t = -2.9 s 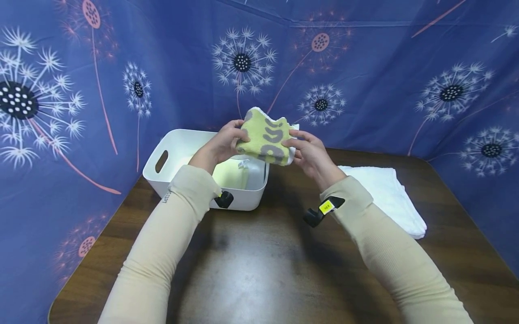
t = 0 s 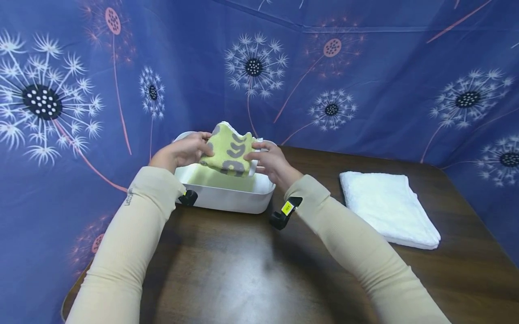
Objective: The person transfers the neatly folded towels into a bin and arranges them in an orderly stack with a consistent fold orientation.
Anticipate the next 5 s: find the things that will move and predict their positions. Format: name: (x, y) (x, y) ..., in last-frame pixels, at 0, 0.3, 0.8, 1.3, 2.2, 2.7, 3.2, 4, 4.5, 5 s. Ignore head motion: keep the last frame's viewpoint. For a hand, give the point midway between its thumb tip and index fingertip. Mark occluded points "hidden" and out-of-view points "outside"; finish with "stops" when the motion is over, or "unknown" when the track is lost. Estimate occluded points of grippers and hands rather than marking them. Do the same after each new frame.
green towel with gray pattern: (230, 150) (229, 151) (224, 152) (224, 153) (226, 160) (223, 176) stops
left hand: (219, 147) (219, 148) (216, 151) (216, 152) (215, 156) (212, 153) (217, 147) (234, 143) (248, 137) (266, 138)
right hand: (252, 151) (251, 153) (248, 155) (248, 156) (248, 162) (248, 161) (256, 155) (277, 146) (292, 145) (310, 145)

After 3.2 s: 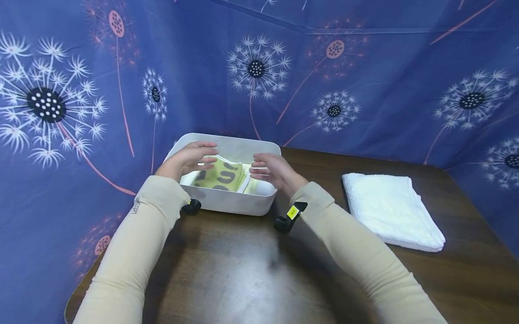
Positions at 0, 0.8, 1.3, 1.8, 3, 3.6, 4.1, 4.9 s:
left hand: (220, 149) (236, 144) (251, 139) (269, 140) (309, 142) (325, 146) (335, 151) (349, 159)
right hand: (259, 156) (280, 147) (295, 147) (313, 146) (351, 147) (375, 150) (393, 154) (425, 161)

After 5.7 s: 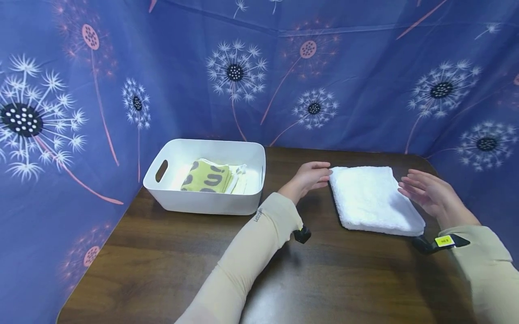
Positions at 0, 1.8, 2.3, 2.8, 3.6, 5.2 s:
folded white towel: (373, 200) (373, 200) (367, 195) (367, 195) (374, 193) (379, 188)
left hand: (339, 169) (344, 193) (347, 195) (347, 195) (346, 191) (349, 179)
right hand: (417, 172) (425, 196) unknown

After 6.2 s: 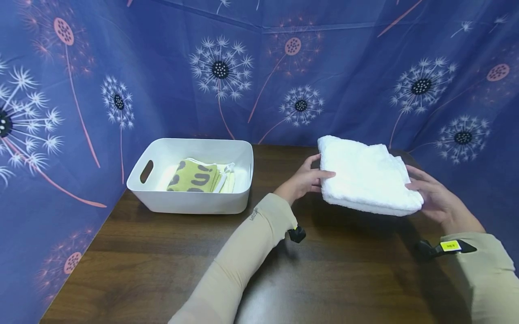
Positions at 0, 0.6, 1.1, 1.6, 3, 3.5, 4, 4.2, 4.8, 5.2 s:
folded white towel: (367, 176) (368, 171) (366, 167) (361, 164) (342, 156) (333, 153) (328, 151) (324, 151) (313, 147) (305, 146)
left hand: (335, 164) (334, 159) (332, 156) (327, 152) (307, 143) (299, 141) (293, 138) (290, 138) (280, 134) (271, 133)
right hand: (415, 176) (416, 169) (414, 167) (410, 162) (390, 151) (379, 148) (375, 146) (372, 146) (360, 142) (351, 140)

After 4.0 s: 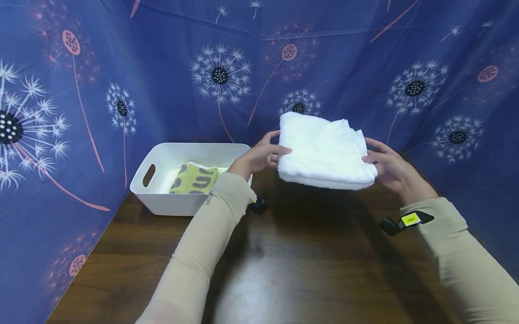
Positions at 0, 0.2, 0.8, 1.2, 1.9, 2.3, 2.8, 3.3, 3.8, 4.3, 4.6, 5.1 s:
folded white towel: (324, 152) (321, 151) (310, 148) (302, 147) (286, 145) (279, 145) (273, 146) (262, 144) (249, 145) (236, 147) (227, 147) (215, 150)
left hand: (291, 140) (288, 139) (278, 136) (270, 135) (254, 134) (248, 133) (242, 135) (231, 133) (218, 134) (205, 135) (197, 136) (184, 140)
right hand: (370, 146) (367, 146) (355, 142) (346, 141) (330, 139) (324, 139) (317, 139) (307, 140) (295, 141) (282, 142) (273, 142) (260, 146)

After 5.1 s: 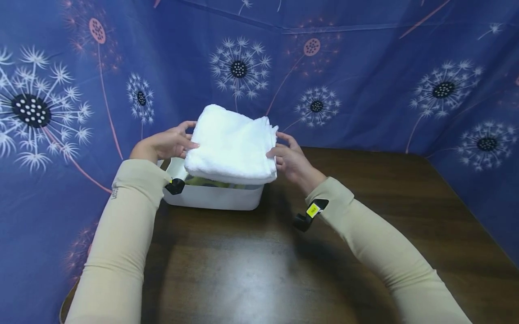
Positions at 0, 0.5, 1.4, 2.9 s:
folded white towel: (232, 145) (219, 148) (217, 153) (214, 165)
left hand: (202, 133) (190, 136) (189, 144) (188, 162)
right hand: (277, 143) (264, 146) (258, 153) (248, 165)

